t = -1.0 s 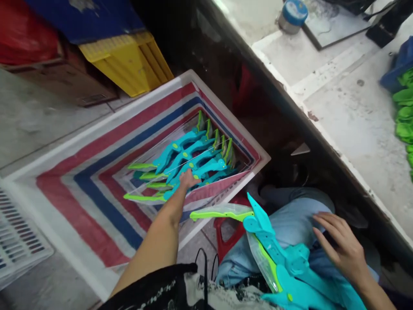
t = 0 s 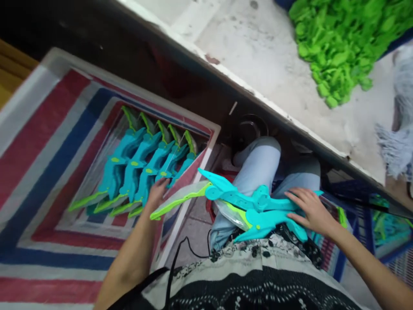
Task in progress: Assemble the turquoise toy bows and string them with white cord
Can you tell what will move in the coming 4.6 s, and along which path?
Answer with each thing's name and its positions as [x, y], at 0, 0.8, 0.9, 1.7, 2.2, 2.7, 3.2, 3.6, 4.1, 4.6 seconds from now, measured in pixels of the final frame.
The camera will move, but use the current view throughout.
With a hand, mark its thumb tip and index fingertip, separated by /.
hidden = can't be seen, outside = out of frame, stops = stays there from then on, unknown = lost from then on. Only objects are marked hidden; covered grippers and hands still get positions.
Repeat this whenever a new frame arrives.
turquoise toy bow: [261, 201] [288, 170] [296, 171] [296, 169] [294, 172] [295, 168] [294, 171] [306, 177] stops
turquoise toy bow: [271, 221] [283, 210] [284, 206] [290, 204] [290, 204] [290, 204] [290, 204] [290, 203] [297, 204] [295, 202]
green plastic cap: hidden hidden hidden [334, 148] [299, 171] stops
green plastic cap: hidden hidden hidden hidden hidden hidden [332, 92] [357, 106] [313, 212] [303, 208]
left hand: [163, 176]/[166, 172] [285, 213]/[286, 201] [286, 210]/[287, 198] [302, 166]/[297, 161] [303, 165]/[299, 165] [303, 169]/[298, 166] [300, 167]/[298, 158] [297, 192]/[291, 188] [311, 204]/[298, 202] [308, 202]/[297, 200]
right hand: [287, 213]/[282, 195] [312, 184]/[309, 173] [323, 174]/[316, 168] [340, 149]/[328, 148] [301, 170]/[300, 171] [297, 171]/[296, 165] [337, 85]/[330, 88] [362, 112]/[350, 106] [318, 212]/[309, 207] [307, 208]/[300, 206]

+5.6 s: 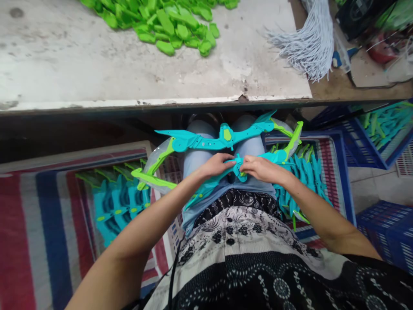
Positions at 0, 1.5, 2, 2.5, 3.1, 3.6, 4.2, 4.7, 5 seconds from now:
turquoise toy bow: [238, 167] [240, 168] [238, 191] [232, 171] [238, 172] [237, 173] [237, 172] [240, 179] [240, 179]
green plastic cap: hidden hidden hidden [201, 36] [242, 171] [240, 170] [240, 170] [242, 175] [242, 175]
left hand: [236, 163]/[238, 162] [240, 166]/[233, 160] [226, 194]/[229, 181] [231, 181]/[231, 176] [241, 164]/[236, 168] [245, 164]/[236, 169] [243, 168]/[235, 170] [225, 141]/[231, 129] [233, 141]/[226, 135]
right hand: [243, 171]/[240, 175] [245, 171]/[242, 160] [252, 164]/[248, 162] [199, 34]/[201, 44] [241, 173]/[240, 170] [239, 173]/[241, 162] [239, 174]/[239, 166] [228, 86]/[226, 88] [192, 33]/[198, 39]

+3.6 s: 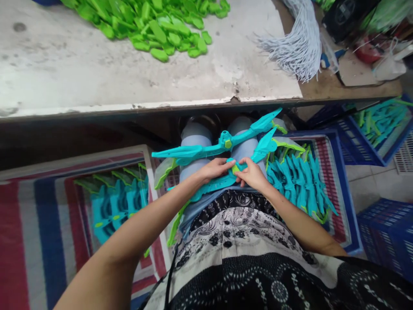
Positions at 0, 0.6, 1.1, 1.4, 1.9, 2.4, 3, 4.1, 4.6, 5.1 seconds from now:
turquoise toy bow: [226, 143] [226, 143] [222, 137] [218, 133] [223, 137] [224, 140] [226, 143] [223, 145] [222, 146] [215, 147]
turquoise toy bow: [232, 172] [233, 171] [235, 178] [235, 178] [235, 178] [235, 178] [235, 178] [235, 178] [235, 180] [221, 180]
green plastic cap: [236, 170] [235, 170] [237, 175] [237, 175] [237, 175] [237, 175] [237, 175] [237, 175] [237, 177] [222, 180]
green plastic cap: hidden hidden hidden [192, 39] [231, 135] [227, 142] [228, 147] [225, 145] [221, 144] [215, 146]
left hand: [240, 164]/[231, 169] [239, 168]/[231, 170] [221, 142]/[226, 130] [228, 141]/[221, 135] [228, 137]/[224, 142] [230, 136]/[224, 142] [231, 142]/[219, 141] [226, 152]/[219, 146] [227, 149]/[219, 130] [223, 151]/[212, 132]
right hand: [234, 173]/[236, 162] [234, 174]/[235, 166] [219, 88]/[218, 91] [184, 40]/[190, 45] [231, 135]/[230, 134] [224, 142]/[230, 145] [224, 147]/[237, 133] [226, 145]/[226, 139] [232, 187]/[230, 167] [216, 185]/[213, 168]

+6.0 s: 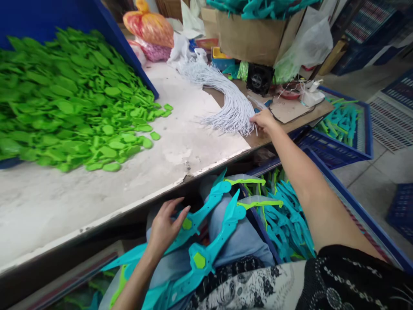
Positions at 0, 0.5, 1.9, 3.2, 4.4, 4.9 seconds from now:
turquoise toy bow: [199, 263] [204, 260] [214, 256] [214, 256] [203, 261] [204, 260]
green plastic cap: [199, 260] [202, 262] hidden [208, 256] [203, 256] [204, 255]
white cord: hidden [260, 140] [257, 151] [211, 206] stops
white cord: hidden [265, 141] [262, 148] [286, 156] [282, 164] [286, 232]
left hand: [188, 206]/[184, 199] [244, 217]/[245, 201] [265, 186]/[264, 189] [180, 224]/[172, 213] [295, 233]/[294, 234] [270, 243]/[268, 252]
right hand: [248, 120]/[249, 120] [265, 159]/[269, 158] [268, 180]/[268, 183] [303, 207]/[302, 203] [300, 227]/[297, 226] [292, 229]/[292, 214]

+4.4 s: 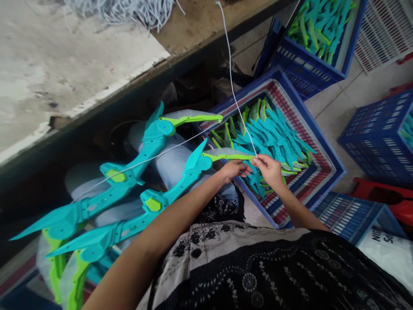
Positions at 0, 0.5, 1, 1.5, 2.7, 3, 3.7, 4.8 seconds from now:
turquoise toy bow: [153, 209] [156, 208] [168, 200] [151, 210] [151, 210] [151, 210] [151, 210] [160, 200]
green plastic cap: [153, 205] [155, 204] [167, 197] [151, 206] [151, 206] [151, 206] [151, 206] [159, 197]
white cord: [233, 88] [240, 167] [103, 272] [166, 217] [210, 180] [144, 239] [149, 224] outside
left hand: [252, 166]/[251, 167] [219, 180]/[217, 187] unknown
right hand: [255, 159]/[253, 159] [249, 163]/[250, 149] [246, 152]/[246, 135] [211, 169]/[210, 167] [221, 173]/[229, 175] [214, 178]/[224, 178] [185, 229]/[197, 219] [140, 234]/[115, 236]

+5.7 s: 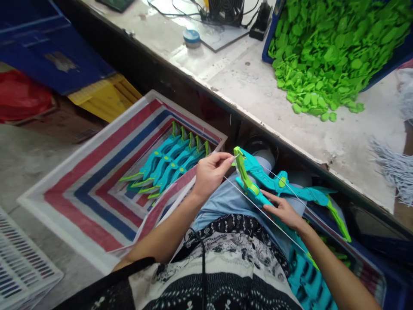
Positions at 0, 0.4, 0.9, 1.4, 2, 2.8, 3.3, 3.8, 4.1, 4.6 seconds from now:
turquoise toy bow: [270, 207] [269, 208] [269, 208] [269, 215] [263, 222] [250, 189] [254, 189] [265, 197] [266, 207] [269, 221]
white cord: [265, 215] [264, 216] [264, 217] [259, 221] [247, 237] [236, 198] [241, 211] [262, 225] [273, 228] [263, 234]
left hand: [235, 157]/[234, 159] [234, 159]/[235, 161] [231, 158]/[231, 161] [232, 162]/[228, 154] [219, 171]/[219, 165] [226, 146]/[226, 152] [218, 146]/[217, 152] [227, 147]/[222, 151] [230, 146]/[229, 150] [229, 159]/[229, 161]
right hand: [262, 206]/[258, 190] [262, 206]/[258, 190] [261, 207]/[257, 191] [258, 209]/[256, 194] [221, 169]/[221, 171] [220, 164]/[216, 167] [223, 156]/[219, 159] [230, 150]/[220, 143] [233, 149]/[225, 148] [230, 155]/[227, 162]

